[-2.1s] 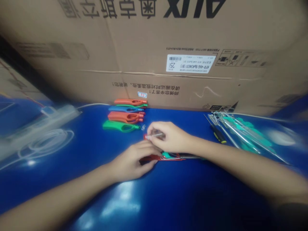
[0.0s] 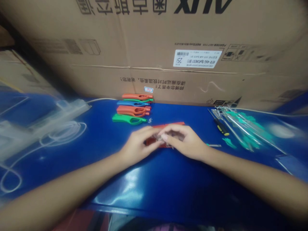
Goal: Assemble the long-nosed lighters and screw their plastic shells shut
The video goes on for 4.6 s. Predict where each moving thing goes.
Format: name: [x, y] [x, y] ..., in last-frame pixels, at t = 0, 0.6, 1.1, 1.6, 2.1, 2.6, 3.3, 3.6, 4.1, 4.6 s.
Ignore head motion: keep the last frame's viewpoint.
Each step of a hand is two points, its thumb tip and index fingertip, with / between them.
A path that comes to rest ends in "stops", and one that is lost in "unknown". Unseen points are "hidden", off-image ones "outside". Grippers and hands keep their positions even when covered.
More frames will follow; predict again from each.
red lighter body with long metal nozzle: [165, 144] [165, 144] [166, 146] [171, 150] [176, 149] stops
small silvery gas cylinder: [162, 135] [159, 139] [161, 142] [164, 144] [166, 143] [166, 143] [167, 146] stops
left hand: [162, 142]/[164, 134] [158, 146]/[157, 145] [161, 149]/[162, 144] [165, 150]/[165, 147] [167, 146]/[166, 145] [167, 146]/[167, 146] [168, 149]/[172, 147] [167, 151]/[172, 147] stops
right hand: [161, 136]/[160, 139] [171, 143]/[168, 138] [173, 144]/[173, 145] [173, 147]/[173, 149] [176, 146]/[181, 145] [178, 146]/[180, 147] stops

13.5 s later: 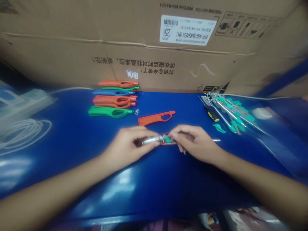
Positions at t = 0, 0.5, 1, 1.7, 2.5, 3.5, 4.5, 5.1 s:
red plastic shell half: [156, 119] [156, 119] [156, 119] [156, 119] [156, 119] [156, 119] [157, 118] [171, 116]
left hand: [157, 144]/[160, 137] [154, 144]/[158, 142] [154, 143]/[157, 142] [155, 143]/[156, 142] [153, 142]/[155, 142] [153, 144]/[166, 141] [153, 144]/[164, 143] [153, 144]/[164, 140]
right hand: [171, 135]/[171, 140] [172, 134]/[170, 136] [180, 135]/[175, 135] [172, 154]/[160, 141] [176, 143]/[174, 143] [177, 141]/[178, 143] [182, 126]/[170, 118] [183, 121]/[183, 122]

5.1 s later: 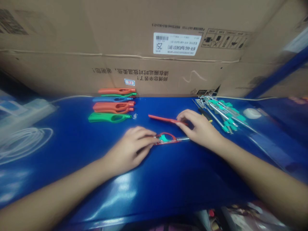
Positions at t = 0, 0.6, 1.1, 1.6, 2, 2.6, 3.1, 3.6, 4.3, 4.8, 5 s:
red lighter body with long metal nozzle: [165, 139] [163, 141] [160, 141] [160, 141] [160, 138] [163, 140] [161, 142] [160, 147] [162, 135] [157, 131] [156, 129]
red plastic shell half: [166, 119] [162, 135] [158, 139] [157, 139] [157, 137] [159, 139] [157, 142] [156, 147] [158, 136] [152, 132] [151, 130]
left hand: [151, 146]/[161, 142] [151, 144]/[153, 133] [149, 145]/[151, 138] [149, 146]/[150, 139] [150, 144]/[152, 139] [154, 147]/[154, 137] [154, 149]/[155, 140] [159, 159]/[161, 145] [148, 145]/[154, 135] [146, 138]/[151, 131] [146, 136]/[149, 129]
right hand: [178, 124]/[178, 124] [170, 140]/[164, 128] [168, 145]/[162, 134] [168, 143]/[163, 132] [172, 138]/[171, 137] [169, 140]/[166, 137] [170, 144]/[167, 140] [166, 149]/[165, 146] [175, 134]/[176, 132] [180, 128]/[179, 117] [186, 127]/[185, 117]

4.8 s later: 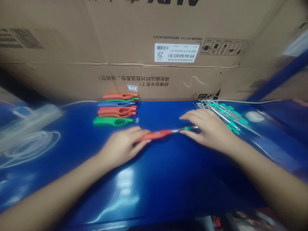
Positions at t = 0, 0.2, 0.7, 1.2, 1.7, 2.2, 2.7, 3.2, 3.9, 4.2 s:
red lighter body with long metal nozzle: [159, 135] [157, 133] [160, 143] [160, 147] [162, 142] [160, 143] [165, 144] [164, 144] [168, 146] [171, 147]
red plastic shell half: [154, 135] [153, 134] [155, 144] [156, 147] [158, 142] [155, 143] [160, 145] [160, 145] [163, 146] [166, 148]
black and yellow screwdriver: [206, 119] [206, 119] [206, 119] [206, 119] [206, 113] [207, 108] [165, 101] [147, 102] [168, 89] [184, 119]
tiny silver screw: hidden hidden hidden hidden hidden hidden hidden hidden [136, 106] [157, 135]
left hand: [148, 142]/[152, 134] [148, 140]/[151, 133] [152, 152]/[153, 150] [151, 154]/[155, 148] [152, 149]/[157, 140] [148, 148]/[152, 135] [147, 154]/[155, 143] [149, 155]/[155, 144] [154, 157]/[159, 144] [159, 158]/[160, 143]
right hand: [182, 132]/[180, 121] [188, 131]/[186, 121] [177, 143]/[172, 141] [173, 146]/[171, 145] [195, 116]/[196, 111] [203, 107]/[200, 104] [156, 105]/[159, 100] [139, 103]/[145, 102] [170, 80]/[173, 83] [191, 106]/[189, 111]

